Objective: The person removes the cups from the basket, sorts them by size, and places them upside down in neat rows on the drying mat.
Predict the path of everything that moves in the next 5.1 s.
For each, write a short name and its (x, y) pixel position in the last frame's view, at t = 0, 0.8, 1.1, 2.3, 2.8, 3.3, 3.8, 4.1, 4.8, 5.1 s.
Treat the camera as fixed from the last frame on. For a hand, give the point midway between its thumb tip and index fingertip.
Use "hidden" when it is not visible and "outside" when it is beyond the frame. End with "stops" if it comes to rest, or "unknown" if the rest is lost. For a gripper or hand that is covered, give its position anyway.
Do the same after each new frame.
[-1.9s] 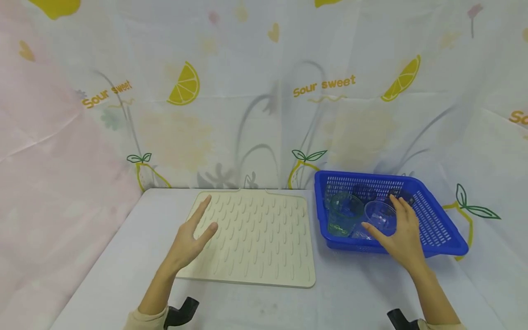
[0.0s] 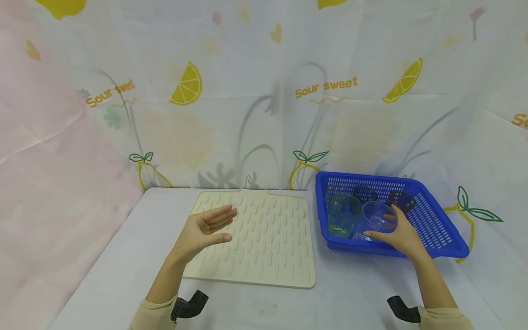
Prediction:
tall clear plastic cup: (371, 221) (371, 221) (377, 220) (370, 213) (350, 217) (332, 219) (312, 223) (306, 224) (298, 230) (297, 229)
left hand: (226, 223) (231, 228) (232, 229) (249, 226) (260, 224) (270, 223) (280, 223) (283, 223) (289, 224) (290, 222)
right hand: (378, 219) (374, 221) (383, 216) (372, 204) (351, 208) (328, 212) (310, 215) (303, 216) (295, 222) (294, 223)

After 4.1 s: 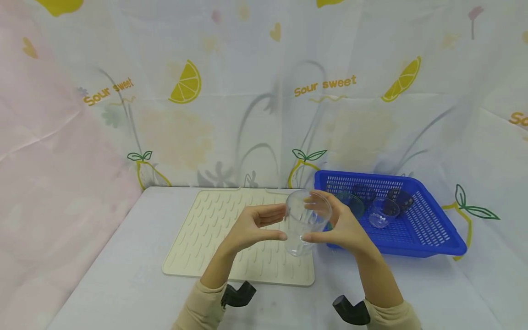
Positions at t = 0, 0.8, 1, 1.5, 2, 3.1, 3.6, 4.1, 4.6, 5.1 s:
tall clear plastic cup: (305, 222) (297, 228) (296, 227) (291, 229) (288, 227) (290, 224) (290, 223) (303, 223) stops
left hand: (282, 222) (288, 222) (289, 220) (289, 220) (286, 219) (287, 214) (277, 212) (270, 216) (274, 226) (271, 225)
right hand: (303, 215) (294, 220) (293, 221) (289, 221) (287, 231) (277, 251) (291, 248) (318, 230) (329, 216) (323, 213)

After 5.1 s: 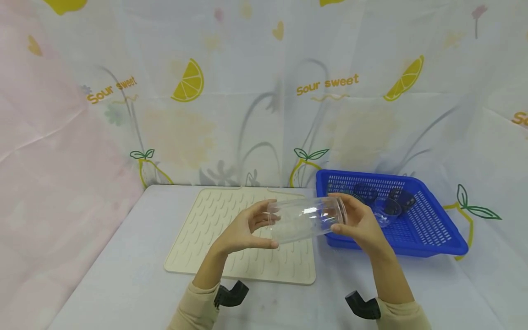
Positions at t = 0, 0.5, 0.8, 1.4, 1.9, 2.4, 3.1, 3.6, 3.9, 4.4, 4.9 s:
tall clear plastic cup: (307, 219) (301, 219) (299, 215) (300, 195) (298, 188) (296, 184) (294, 183) (293, 185) (291, 187) (288, 192) (287, 193)
left hand: (273, 223) (268, 224) (266, 226) (225, 240) (183, 255) (169, 267) (170, 264) unknown
right hand: (325, 212) (318, 206) (312, 201) (306, 184) (301, 176) (297, 168) (294, 164) (293, 166) (290, 169) (284, 178) (283, 178)

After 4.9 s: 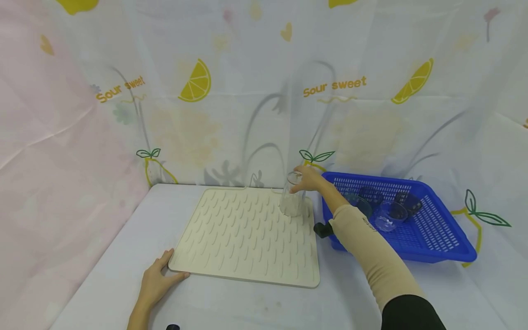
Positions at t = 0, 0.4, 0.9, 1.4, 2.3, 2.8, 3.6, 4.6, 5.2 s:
tall green translucent cup: (356, 206) (356, 206) (356, 206) (356, 206) (356, 206) (356, 206) (356, 206) (356, 206) (353, 219)
right hand: (288, 180) (287, 178) (291, 177) (297, 174) (327, 183) (342, 192) (361, 200) (355, 210) (352, 211)

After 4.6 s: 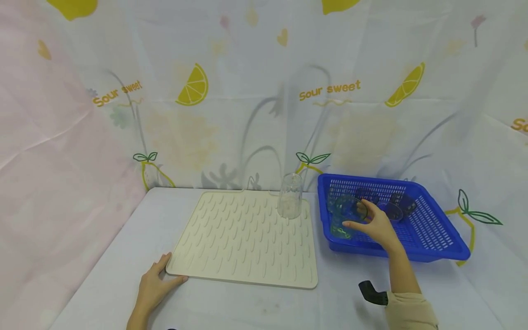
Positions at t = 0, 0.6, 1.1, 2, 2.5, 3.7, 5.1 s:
tall green translucent cup: (347, 218) (347, 217) (347, 218) (348, 216) (352, 207) (330, 220) (299, 233)
left hand: (171, 268) (171, 268) (171, 268) (172, 269) (174, 264) (244, 234) (289, 228)
right hand: (352, 211) (349, 212) (347, 213) (352, 208) (355, 198) (327, 214) (294, 229)

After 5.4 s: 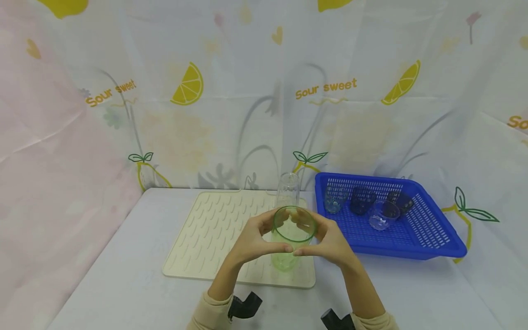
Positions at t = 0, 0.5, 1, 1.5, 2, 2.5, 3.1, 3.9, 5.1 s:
tall green translucent cup: (290, 237) (288, 239) (285, 235) (286, 228) (285, 228) (284, 229) (289, 224) (294, 227) (285, 218)
left hand: (288, 229) (288, 228) (284, 226) (285, 215) (282, 215) (275, 216) (260, 216) (261, 226) (219, 246)
right hand: (290, 230) (288, 231) (286, 236) (279, 254) (276, 253) (282, 254) (307, 239) (314, 227) (305, 210)

